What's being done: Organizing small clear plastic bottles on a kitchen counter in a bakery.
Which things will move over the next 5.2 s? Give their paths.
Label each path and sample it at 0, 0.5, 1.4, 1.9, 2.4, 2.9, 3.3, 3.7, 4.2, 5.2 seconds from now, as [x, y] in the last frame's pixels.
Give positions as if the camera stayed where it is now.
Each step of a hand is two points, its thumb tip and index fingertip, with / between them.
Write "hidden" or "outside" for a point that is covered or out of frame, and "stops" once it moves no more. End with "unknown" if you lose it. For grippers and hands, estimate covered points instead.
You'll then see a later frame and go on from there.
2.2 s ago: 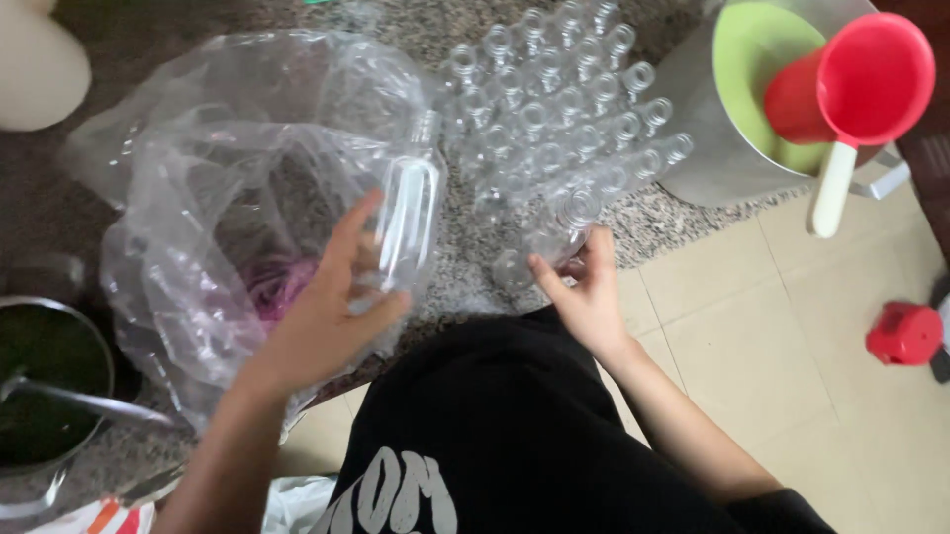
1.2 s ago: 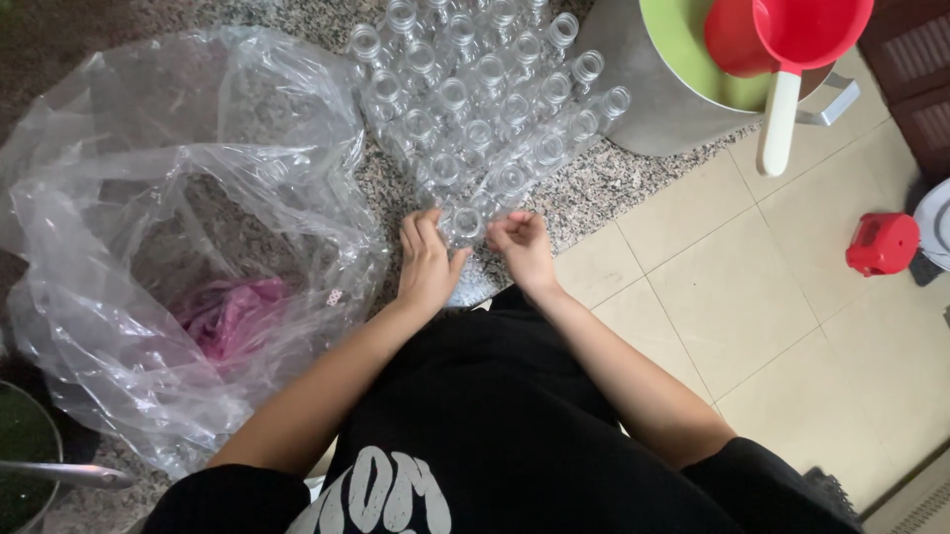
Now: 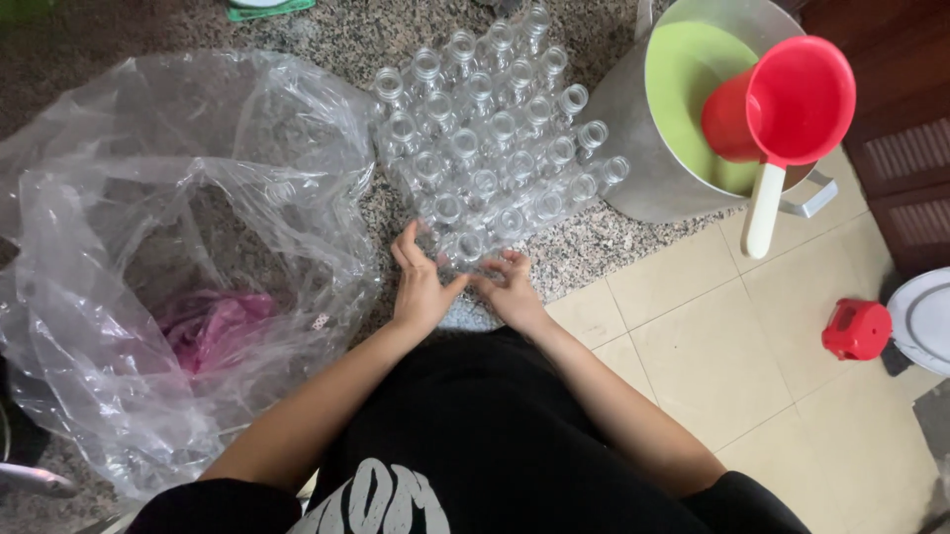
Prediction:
small clear plastic bottle: hidden hidden hidden [245, 229] [188, 278] [167, 271] [269, 284] [361, 257] [399, 273] [426, 268]
large clear plastic bag: [186, 260] [186, 260] [186, 260] [186, 260] [162, 293] [137, 292] stops
left hand: [466, 276]/[409, 220] [471, 278]/[401, 207] [279, 229]/[239, 192] [278, 239]/[231, 206] [217, 280]/[158, 246] [59, 285]/[62, 274] [188, 329]/[180, 260] [235, 261]/[240, 251] [311, 270]/[353, 263] [339, 260]/[387, 264]
right hand: [476, 279]/[503, 256] [500, 262]/[548, 237] [593, 228]/[636, 224] [525, 229]/[567, 217] [288, 356]/[247, 307] [308, 284]/[298, 229] [370, 232]/[341, 219] [433, 280]/[425, 230] [464, 293]/[456, 256] [487, 261]/[488, 237]

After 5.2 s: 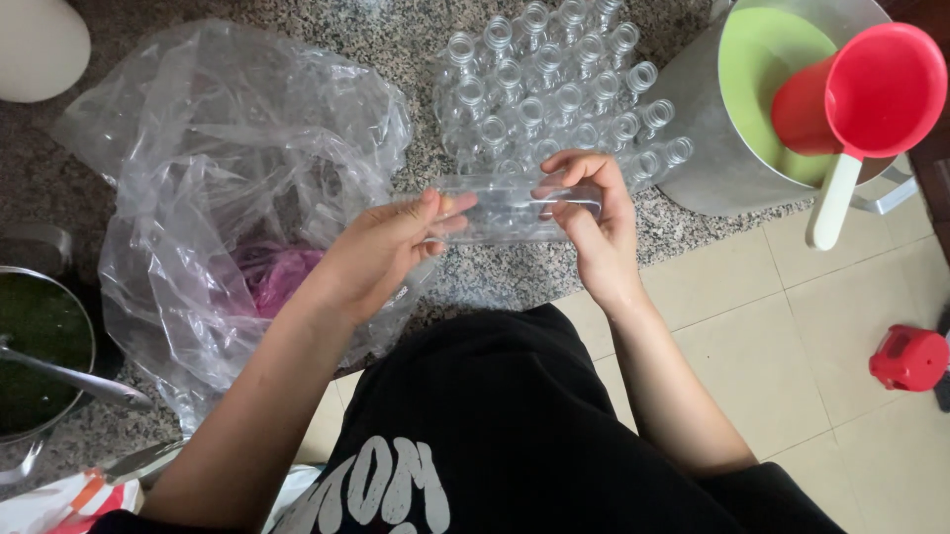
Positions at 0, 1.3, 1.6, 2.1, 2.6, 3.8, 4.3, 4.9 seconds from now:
small clear plastic bottle: [505, 209] [522, 219] [523, 209] [515, 209] [512, 214] [542, 226] [670, 232] [621, 215]
left hand: [428, 191]/[464, 206] [469, 232]/[490, 233] [449, 195]/[485, 200] [441, 195]/[481, 203] [439, 197]/[484, 213] [491, 201]/[495, 160] [500, 201]/[507, 183] [431, 218]/[438, 200]
right hand: [564, 208]/[568, 182] [587, 199]/[582, 183] [587, 192]/[583, 173] [579, 194]/[577, 172] [583, 202]/[578, 176] [606, 270]/[606, 198] [634, 255]/[668, 226] [587, 238]/[633, 217]

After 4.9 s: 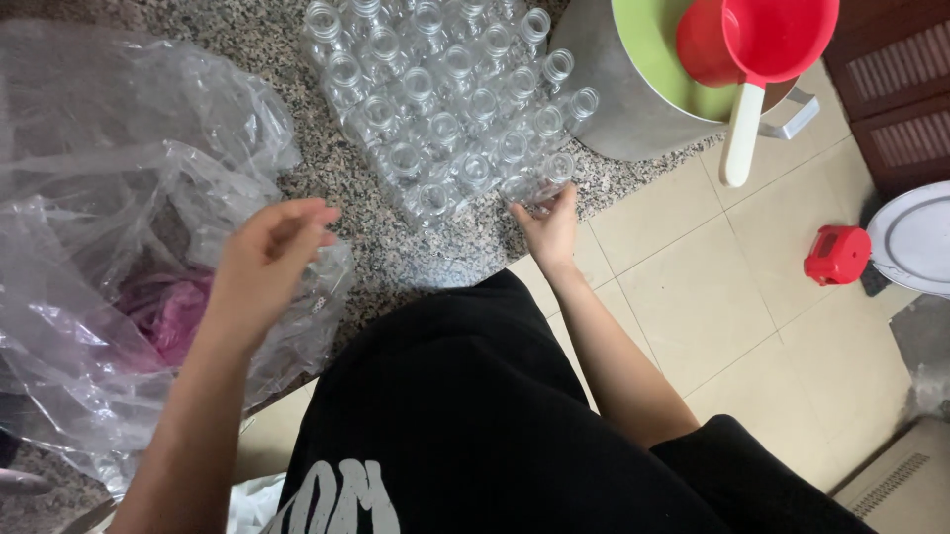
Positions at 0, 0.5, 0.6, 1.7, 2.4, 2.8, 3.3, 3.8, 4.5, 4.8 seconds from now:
small clear plastic bottle: hidden hidden hidden [55, 317] [104, 269] [108, 277] [128, 305] [101, 254] [66, 198] [161, 250]
large clear plastic bag: [141, 237] [155, 236] [157, 238] [146, 250] [163, 246] [166, 249] [178, 245] [183, 248] [177, 264] [161, 264]
left hand: [316, 229]/[324, 206] [227, 275]/[240, 245] [229, 278]/[240, 240] [142, 316]/[49, 225] [57, 266]/[13, 201] outside/[37, 200] [82, 235]/[146, 226] [123, 237]/[158, 222] [39, 228]/[147, 207] [122, 211]/[215, 222]
right hand: [510, 207]/[554, 178] [540, 257]/[560, 227] [518, 284]/[536, 259] [247, 319]/[217, 243] [290, 258]/[262, 233] [270, 268]/[266, 269] [273, 253]/[275, 256] [282, 237]/[294, 237] [288, 290]/[289, 240] [303, 223]/[291, 161]

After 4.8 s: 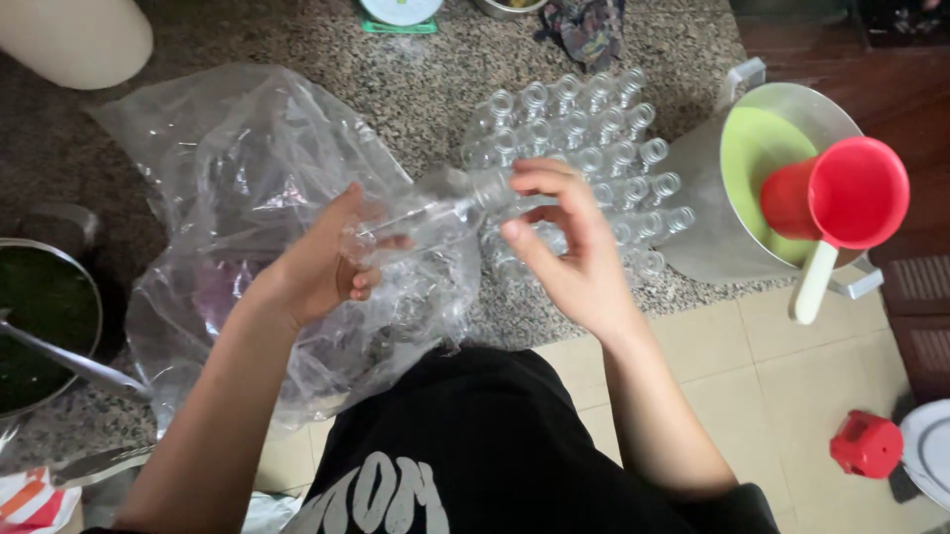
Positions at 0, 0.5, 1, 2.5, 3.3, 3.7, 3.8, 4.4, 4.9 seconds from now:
small clear plastic bottle: [430, 212] [475, 228] [571, 286] [626, 308] [636, 292] [636, 292] [636, 292] hidden hidden
small clear plastic bottle: [606, 237] [606, 237] [606, 237] [606, 237] [606, 237] [615, 235] [613, 231] [634, 233] [606, 297]
left hand: [349, 186]/[391, 217] [414, 228]/[416, 193] [487, 311]/[491, 280] [594, 356]/[571, 318] [572, 340]/[566, 324] [658, 262]/[653, 248] [657, 257]/[652, 249] [687, 272]/[683, 264] [587, 360]/[586, 342]
right hand: [509, 227]/[523, 182] [533, 250]/[514, 265] [622, 319]/[609, 313] [596, 314]/[650, 291] [670, 308]/[703, 292] [689, 306]/[722, 295] [688, 312]/[721, 301] [700, 311]/[733, 299] [745, 351]/[719, 297]

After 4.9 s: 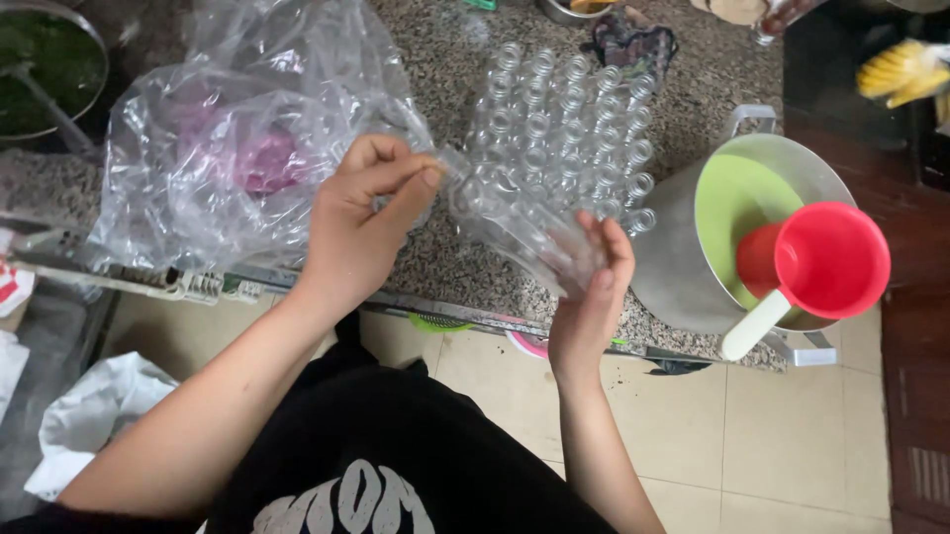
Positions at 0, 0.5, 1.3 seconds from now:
small clear plastic bottle: [522, 228] [505, 236] [330, 157]
left hand: [431, 182]/[440, 170] [411, 195]/[420, 171] [188, 135]/[203, 116]
right hand: [608, 273]/[607, 225] [558, 274]/[564, 249] [319, 167]/[357, 173]

